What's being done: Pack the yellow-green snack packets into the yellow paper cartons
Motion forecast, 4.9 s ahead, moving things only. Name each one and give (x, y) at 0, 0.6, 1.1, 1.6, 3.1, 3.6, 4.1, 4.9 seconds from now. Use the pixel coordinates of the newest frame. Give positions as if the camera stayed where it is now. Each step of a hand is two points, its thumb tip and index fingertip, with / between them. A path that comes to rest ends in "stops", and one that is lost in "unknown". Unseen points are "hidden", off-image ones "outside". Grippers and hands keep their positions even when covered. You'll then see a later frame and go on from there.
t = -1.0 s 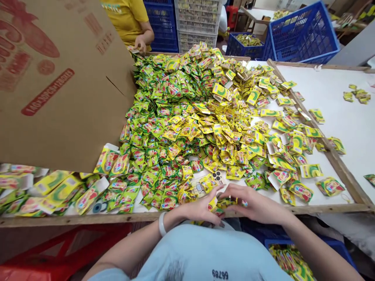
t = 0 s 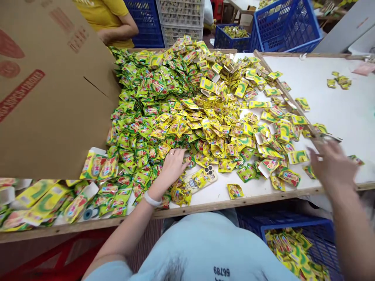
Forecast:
yellow paper carton: (326, 140) (324, 100) stops
yellow-green snack packets: hidden (227, 168) (231, 165) (291, 183) (222, 178) hidden hidden hidden
yellow paper carton: (268, 166) (268, 166) (268, 166) (271, 164) hidden hidden outside outside
yellow-green snack packets: hidden hidden hidden hidden hidden hidden (250, 158) (225, 162)
left hand: (191, 161)/(190, 151) (195, 165)/(196, 164) (226, 167)/(226, 166) (259, 169)/(260, 160) unknown
right hand: (297, 149)/(300, 146) (230, 169)/(226, 171) (230, 169)/(228, 162) (286, 187)/(286, 183) (225, 184)/(219, 185) unknown

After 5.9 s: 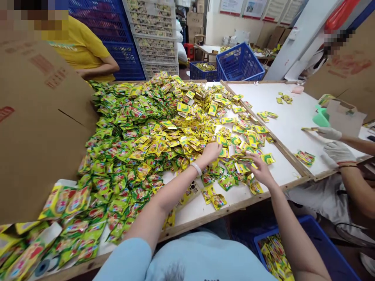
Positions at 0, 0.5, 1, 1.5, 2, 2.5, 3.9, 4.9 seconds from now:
yellow-green snack packets: (245, 159) (242, 166) (197, 184) (194, 180) hidden hidden hidden hidden
yellow paper carton: (223, 152) (209, 159) (188, 170) (187, 192) (193, 203) hidden hidden hidden
yellow-green snack packets: hidden hidden hidden hidden hidden (220, 171) (209, 172) (242, 159)
right hand: (246, 164)/(243, 160) (242, 172)/(239, 169) (198, 191)/(193, 188) (195, 185)/(193, 184) (202, 199)/(203, 208) unknown

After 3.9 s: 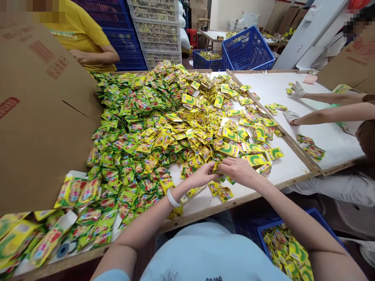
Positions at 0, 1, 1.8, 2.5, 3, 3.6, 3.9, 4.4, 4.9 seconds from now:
yellow-green snack packets: (217, 167) (253, 154) hidden hidden hidden hidden hidden hidden hidden
yellow paper carton: hidden (227, 161) (230, 185) hidden hidden hidden hidden hidden hidden
yellow-green snack packets: hidden hidden hidden (242, 149) (227, 153) (267, 150) outside (232, 129) (219, 149)
yellow paper carton: hidden hidden hidden hidden hidden (236, 134) (234, 132) (218, 141) (214, 154)
left hand: (225, 176)/(224, 171) (236, 168)/(234, 167) (233, 201)/(238, 174) (218, 151)/(220, 146) (219, 153)/(222, 158) (238, 143)/(243, 134) (232, 138)/(237, 132) (228, 150)/(229, 149) (218, 166)/(220, 160)
right hand: (223, 169)/(222, 170) (252, 160)/(251, 154) unknown

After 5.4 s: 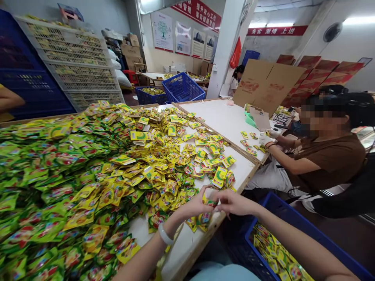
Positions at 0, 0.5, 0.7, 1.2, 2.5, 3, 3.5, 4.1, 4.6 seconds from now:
yellow-green snack packets: hidden (195, 171) (188, 170) (195, 178) (234, 164) (210, 180) (206, 185) (190, 208) hidden
yellow paper carton: hidden hidden hidden hidden (205, 168) (198, 179) (193, 197) (187, 222) (210, 195)
left hand: (216, 211)/(216, 191) (189, 185)/(191, 183) (189, 191)/(192, 188) (175, 192)/(178, 185) (209, 170)/(202, 158) (188, 187)/(193, 168) unknown
right hand: (214, 205)/(213, 205) (200, 172)/(195, 166) (190, 174)/(187, 173) (194, 168)/(191, 172) (235, 160)/(235, 162) (208, 184)/(205, 183) (199, 189)/(198, 188) (194, 214)/(191, 215) (218, 183)/(219, 188)

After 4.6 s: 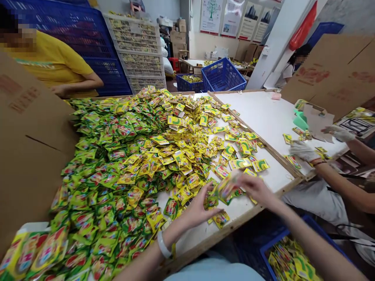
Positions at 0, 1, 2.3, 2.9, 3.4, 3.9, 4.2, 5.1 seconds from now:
yellow-green snack packets: hidden (211, 187) (240, 199) (242, 198) (227, 192) hidden hidden hidden
yellow paper carton: hidden (223, 174) (226, 177) (215, 176) (219, 208) (218, 238) (222, 233) hidden
left hand: (216, 209)/(214, 186) (207, 183)/(210, 186) (224, 179)/(221, 181) (219, 186)/(212, 174) (231, 224)/(222, 199) (222, 264)/(218, 215) (228, 258)/(221, 207) (184, 202)/(185, 198)
right hand: (241, 180)/(239, 185) (216, 185)/(216, 186) (236, 202)/(233, 202) (243, 196)/(243, 196) (228, 195)/(226, 193) (231, 234)/(230, 244) (236, 239)/(232, 242) (213, 200)/(210, 203)

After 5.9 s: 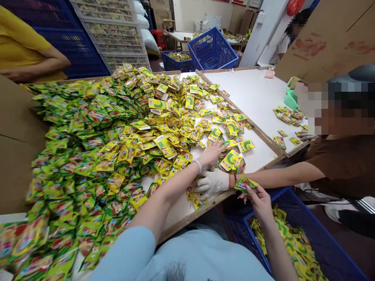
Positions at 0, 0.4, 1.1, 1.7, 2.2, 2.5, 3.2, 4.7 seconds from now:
yellow-green snack packets: (246, 185) (230, 172) (179, 184) hidden hidden hidden hidden hidden
yellow paper carton: (219, 147) (203, 150) (147, 212) (172, 216) (246, 140) (266, 122) stops
green snack packet: hidden hidden hidden (215, 170) (215, 170) (215, 167) (208, 163) (205, 182)
yellow snack packet: hidden hidden hidden hidden hidden (178, 171) (180, 177) (176, 155)
left hand: (220, 152)/(228, 148) (202, 148)/(205, 147) (187, 213)/(180, 205) (196, 231)/(199, 197) (198, 184)/(194, 168) (182, 175)/(180, 175) (182, 180)/(183, 181) (172, 160)/(176, 148)
right hand: (247, 187)/(245, 187) (227, 178)/(225, 175) (184, 186)/(181, 188) (193, 206)/(198, 214) (249, 152)/(250, 146) (221, 169)/(215, 164) (215, 163)/(213, 158) (206, 180)/(209, 180)

